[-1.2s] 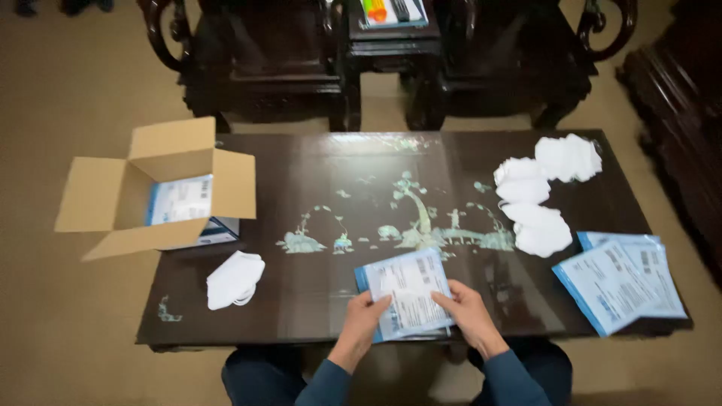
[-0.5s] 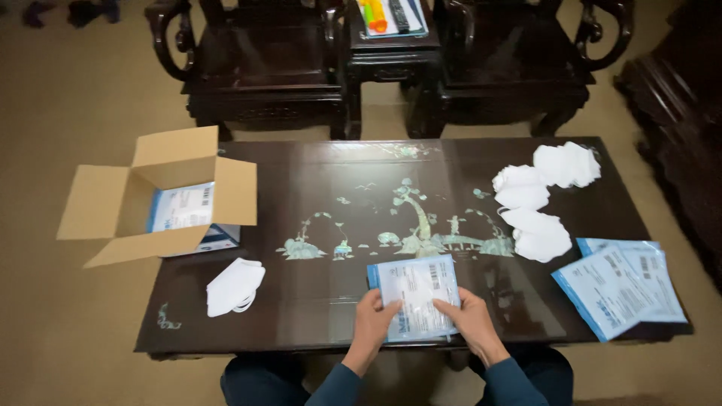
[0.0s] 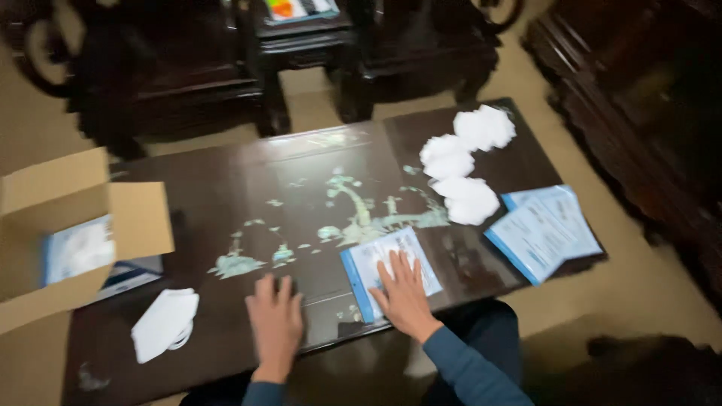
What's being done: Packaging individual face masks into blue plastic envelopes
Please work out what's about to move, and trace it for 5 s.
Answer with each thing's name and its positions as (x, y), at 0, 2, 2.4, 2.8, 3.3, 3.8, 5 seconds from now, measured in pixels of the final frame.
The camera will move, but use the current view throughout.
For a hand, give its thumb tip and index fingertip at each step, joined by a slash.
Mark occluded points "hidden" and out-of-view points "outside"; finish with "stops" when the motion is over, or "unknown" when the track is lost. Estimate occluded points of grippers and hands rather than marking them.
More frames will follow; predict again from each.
blue plastic mask envelopes: (389, 273) hidden (456, 256) stops
white folded face mask: (165, 323) (165, 323) (165, 323) (165, 323) (165, 321) (235, 318) (315, 299)

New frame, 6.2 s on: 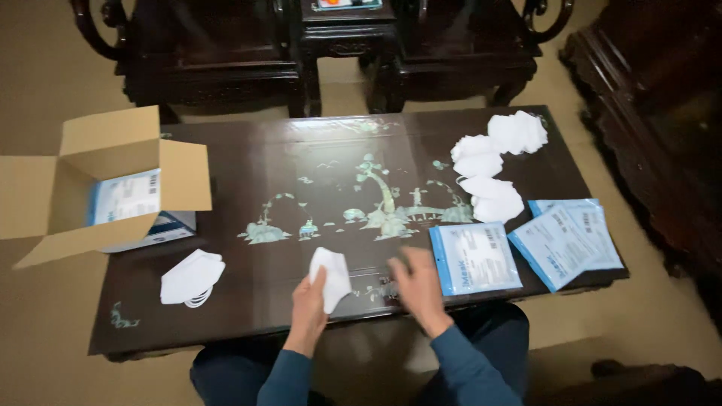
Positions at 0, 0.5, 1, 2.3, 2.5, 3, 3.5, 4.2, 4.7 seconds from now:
blue plastic mask envelopes: (475, 258) (461, 254) (406, 261) (382, 271) (379, 273) (375, 272) (378, 271) (381, 272) (386, 264)
white folded face mask: (331, 279) (345, 282) (368, 284) (369, 277) hidden hidden hidden hidden hidden
left hand: (322, 269)/(326, 269) (342, 279)/(342, 273) (366, 281)/(363, 280) (370, 277)/(378, 272) (371, 273)/(371, 273) (355, 275)/(350, 283) (366, 276)/(366, 280) (368, 273)/(364, 272) (343, 265)/(328, 245)
right hand: (394, 262)/(400, 249) (433, 267)/(442, 267) (390, 276)/(393, 280) (378, 292)/(387, 282) (403, 262)/(418, 243) (399, 263)/(400, 261) (398, 269)/(398, 265) (392, 273)/(396, 260) (402, 262)/(415, 236)

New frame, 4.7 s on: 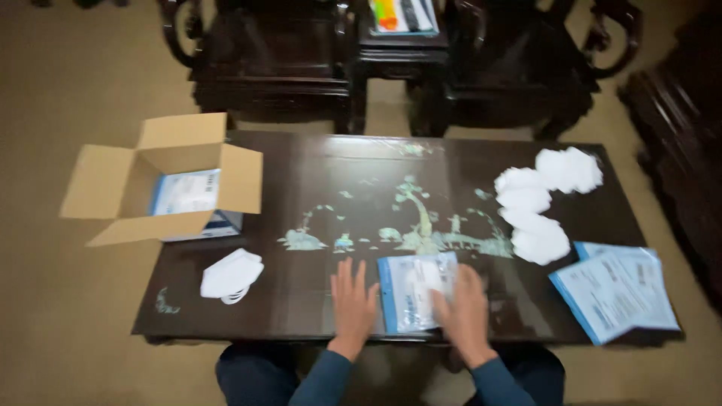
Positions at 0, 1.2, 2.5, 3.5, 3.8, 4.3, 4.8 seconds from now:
blue plastic mask envelopes: (420, 292) (506, 296) stops
white folded face mask: (231, 274) (231, 274) (356, 305) (379, 272) (377, 271) (383, 266) (375, 277)
left hand: (375, 286)/(363, 264) (343, 282)/(335, 268) (359, 296)/(357, 266) (376, 291)/(370, 270) (377, 290)/(376, 278) (382, 291)/(382, 291) (369, 276)/(371, 273)
right hand: (437, 292)/(452, 267) (413, 304)/(417, 278) (370, 306)/(368, 274) (390, 290)/(392, 270) (389, 290)/(390, 276) (388, 278)/(379, 281) (395, 277)/(400, 269)

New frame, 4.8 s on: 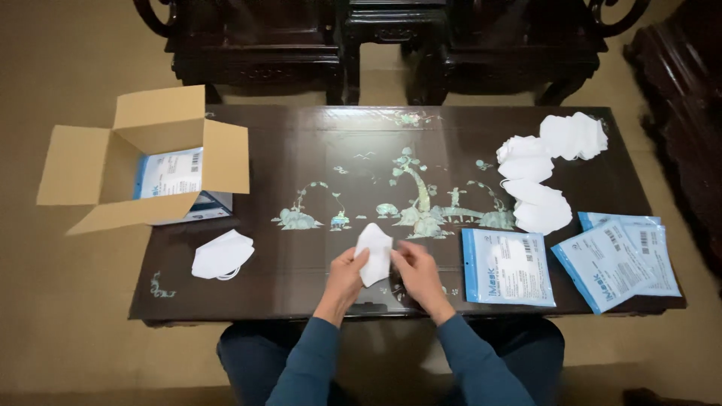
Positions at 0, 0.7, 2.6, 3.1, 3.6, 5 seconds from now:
blue plastic mask envelopes: (507, 267) (513, 266) (429, 247) (433, 251) (413, 272) (456, 266)
right hand: (393, 253)/(399, 244) (483, 267)/(487, 269) (445, 257)/(439, 246) (433, 267)/(426, 248) (427, 271)/(433, 261) (448, 274)/(450, 251)

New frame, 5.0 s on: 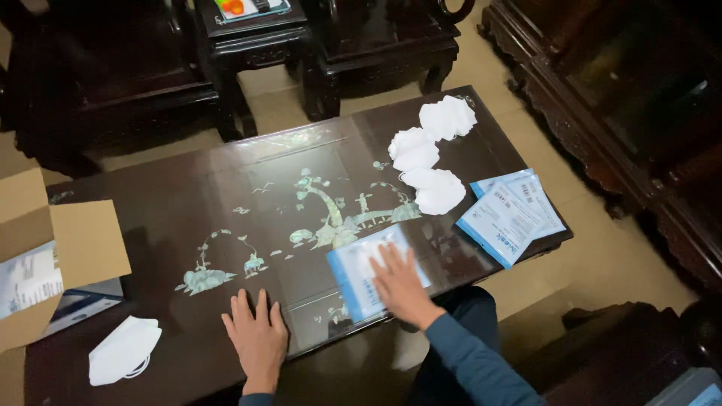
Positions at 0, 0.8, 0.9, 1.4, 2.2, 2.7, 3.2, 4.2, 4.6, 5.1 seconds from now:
blue plastic mask envelopes: (377, 271) (419, 261) (419, 261) (419, 261) (419, 261) (419, 261) (419, 261) (419, 261) (420, 258) (412, 258)
white folded face mask: (124, 350) (124, 350) (124, 350) (125, 344) (135, 346) (285, 282) (292, 282) (305, 298) (279, 303) (280, 303)
left hand: (274, 307)/(263, 293) (222, 316)/(205, 305) (183, 329)/(153, 318) (159, 345)/(138, 334) (127, 347)/(105, 333) (260, 286)/(255, 288) (299, 303)/(286, 285) (304, 292)/(304, 291) (277, 297)/(278, 295) (277, 296)/(279, 296)
right hand: (373, 280)/(369, 257) (323, 297)/(320, 276) (322, 297)/(319, 276) (321, 297)/(319, 276) (315, 290)/(318, 267) (301, 289)/(311, 272) (310, 297)/(309, 270) (311, 288)/(313, 280) (391, 271)/(409, 251) (392, 273)/(398, 275)

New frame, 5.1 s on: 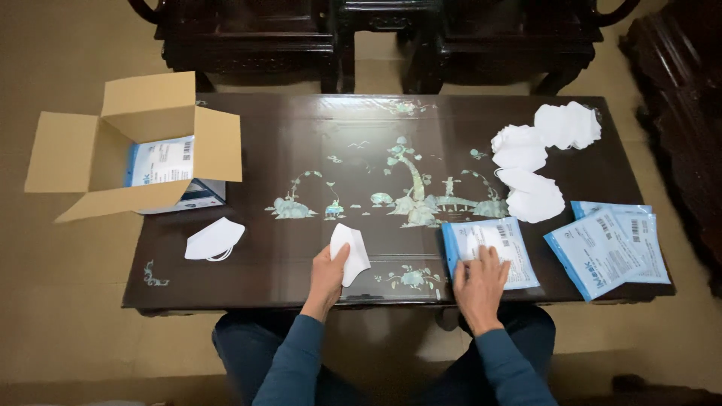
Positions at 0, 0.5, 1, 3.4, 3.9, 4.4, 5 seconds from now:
blue plastic mask envelopes: (489, 255) (431, 252) (424, 253) hidden hidden (399, 244) (415, 247)
white folded face mask: (350, 253) (384, 267) (390, 265) hidden hidden hidden hidden
left hand: (349, 246)/(349, 247) (384, 258)/(385, 259) (394, 257)/(399, 261) unknown
right hand: (461, 263)/(466, 266) (406, 265)/(411, 268) (402, 265)/(407, 267) unknown

